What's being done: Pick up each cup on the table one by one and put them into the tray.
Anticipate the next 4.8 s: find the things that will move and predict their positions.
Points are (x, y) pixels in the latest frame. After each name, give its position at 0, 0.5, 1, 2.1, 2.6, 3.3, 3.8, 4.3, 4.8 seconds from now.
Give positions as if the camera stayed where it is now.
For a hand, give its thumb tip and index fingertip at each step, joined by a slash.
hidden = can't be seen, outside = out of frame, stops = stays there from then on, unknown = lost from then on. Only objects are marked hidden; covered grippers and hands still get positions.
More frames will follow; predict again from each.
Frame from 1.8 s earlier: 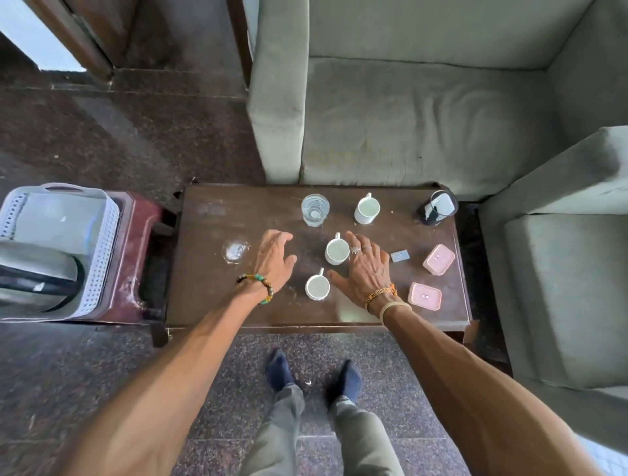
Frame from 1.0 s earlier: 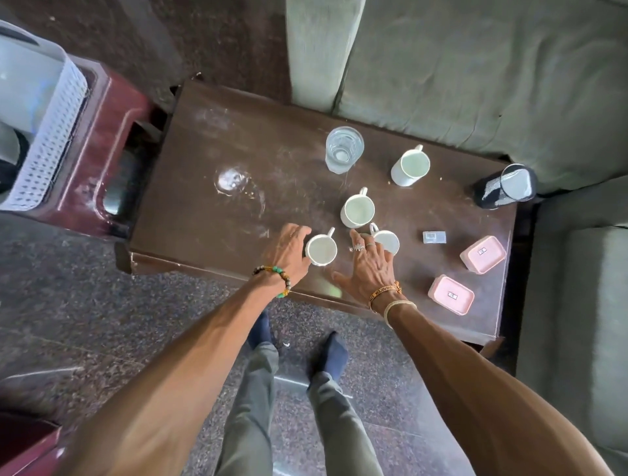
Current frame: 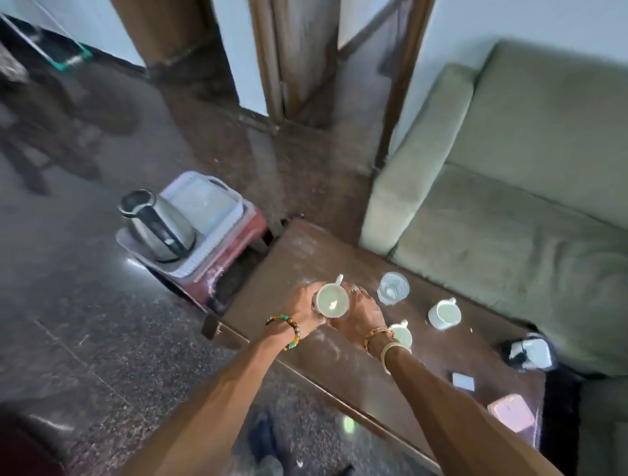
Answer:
white cup: (332, 300) (202, 259) (136, 207) (175, 173) (186, 186) (189, 192) stops
left hand: (327, 322)/(327, 291) (195, 283)/(200, 246) (128, 230)/(133, 199) (155, 172)/(168, 168) (168, 183)/(177, 182) (158, 165)/(164, 163) (161, 113)/(165, 107) (208, 163)/(221, 149) (334, 283)/(355, 267)
right hand: (323, 319)/(336, 291) (195, 280)/(210, 252) (114, 223)/(144, 198) (174, 185)/(184, 167) (187, 198)/(195, 181) (203, 177)/(206, 162) (194, 128)/(208, 102) (231, 182)/(260, 153) (376, 337)/(427, 317)

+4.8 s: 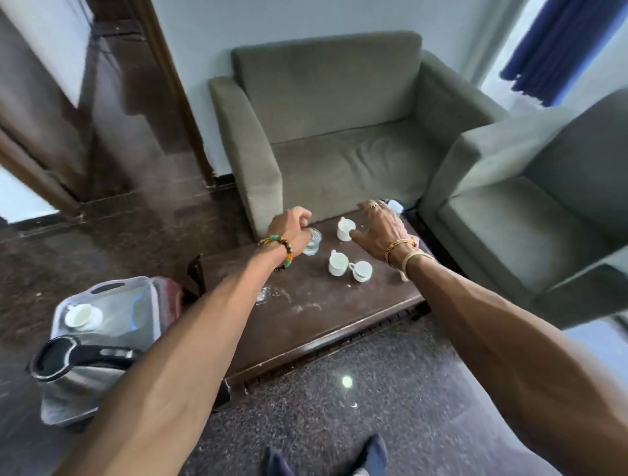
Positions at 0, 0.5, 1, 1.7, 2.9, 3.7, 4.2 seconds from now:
white cup: (362, 271) (362, 271) (362, 271) (362, 271) (364, 265) (301, 233) (177, 325)
left hand: (310, 231)/(311, 216) (411, 249)/(409, 235) (420, 235)/(416, 226) (382, 225)/(379, 221) (360, 279)/(357, 266) (300, 250)/(291, 234) (176, 349)/(163, 332)
right hand: (351, 233)/(361, 206) (448, 250)/(457, 226) (449, 244)/(452, 224) (402, 230)/(401, 217) (366, 272)/(359, 258) (309, 248)/(294, 228) (178, 354)/(164, 319)

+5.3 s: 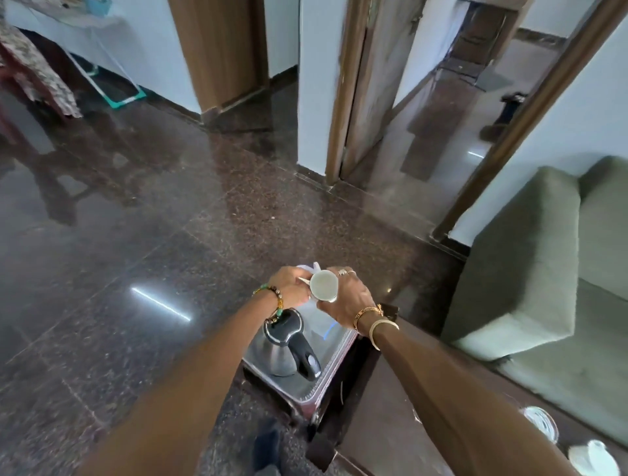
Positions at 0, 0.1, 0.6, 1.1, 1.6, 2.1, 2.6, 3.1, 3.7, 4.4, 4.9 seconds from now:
left hand: (309, 299)/(317, 286) (312, 284)/(320, 278) (315, 290)/(321, 287) (311, 300)/(319, 294) (333, 275)/(334, 273) (460, 311)/(458, 307) outside outside outside outside outside
right hand: (313, 300)/(324, 275) (317, 294)/(328, 270) (323, 304)/(336, 285) (325, 309)/(331, 288) (360, 291)/(368, 270) (476, 337)/(501, 321) outside outside outside outside outside

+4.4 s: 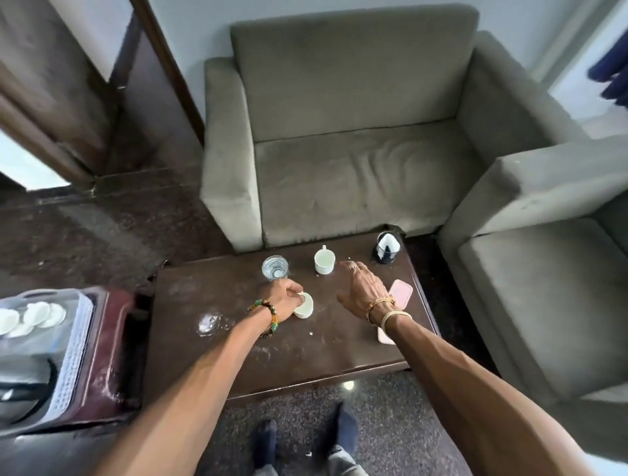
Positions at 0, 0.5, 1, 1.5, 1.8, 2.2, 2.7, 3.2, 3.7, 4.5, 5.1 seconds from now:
white cup: (304, 305) (304, 305) (304, 305) (303, 307) (299, 306) (256, 277) (89, 294) outside outside outside (20, 315)
left hand: (301, 302)/(298, 295) (276, 312)/(273, 307) (290, 316)/(282, 307) (300, 317)/(294, 299) (295, 318)/(290, 300) (250, 295)/(244, 274) (82, 330)/(59, 296) outside outside outside outside/(3, 313)
right hand: (337, 294)/(343, 263) (311, 310)/(313, 284) (306, 319)/(316, 293) (297, 317)/(304, 298) (290, 316)/(299, 297) (254, 296)/(258, 268) (86, 328)/(87, 278) outside outside outside (10, 331)/(18, 305)

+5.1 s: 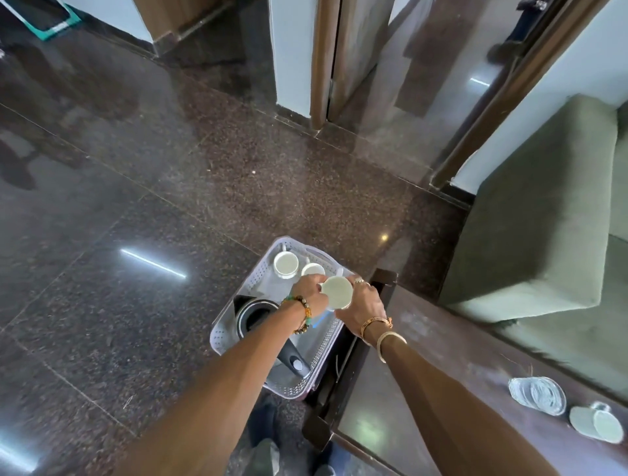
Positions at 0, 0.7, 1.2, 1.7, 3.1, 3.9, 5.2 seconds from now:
left hand: (322, 300)/(330, 282) (327, 296)/(329, 281) (323, 292)/(323, 276) (359, 274)/(364, 262) outside outside (610, 456)/(596, 441)
right hand: (336, 310)/(344, 284) (335, 304)/(347, 285) (348, 306)/(349, 285) (388, 296)/(402, 259) outside outside outside

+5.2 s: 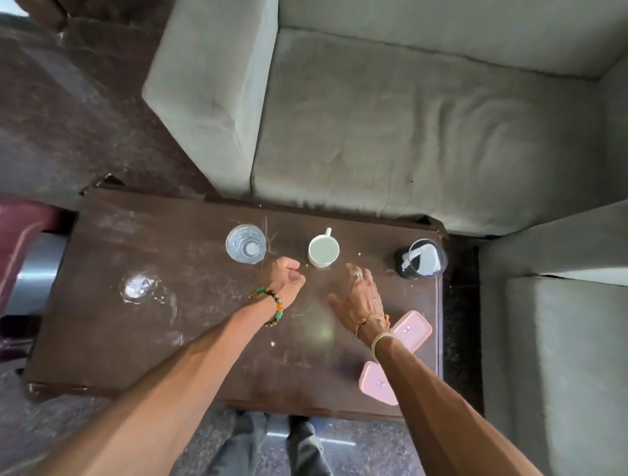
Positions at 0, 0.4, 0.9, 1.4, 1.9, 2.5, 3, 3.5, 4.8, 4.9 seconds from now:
white cup: (323, 250) (323, 252) (325, 256) (130, 261) outside outside outside outside outside outside
left hand: (301, 280)/(296, 270) (310, 262)/(309, 236) (307, 266)/(314, 239) (103, 310)/(102, 248) outside outside outside outside outside outside
right hand: (330, 296)/(351, 265) (321, 274)/(339, 242) (310, 271)/(330, 245) (94, 328)/(135, 244) outside outside outside outside outside outside

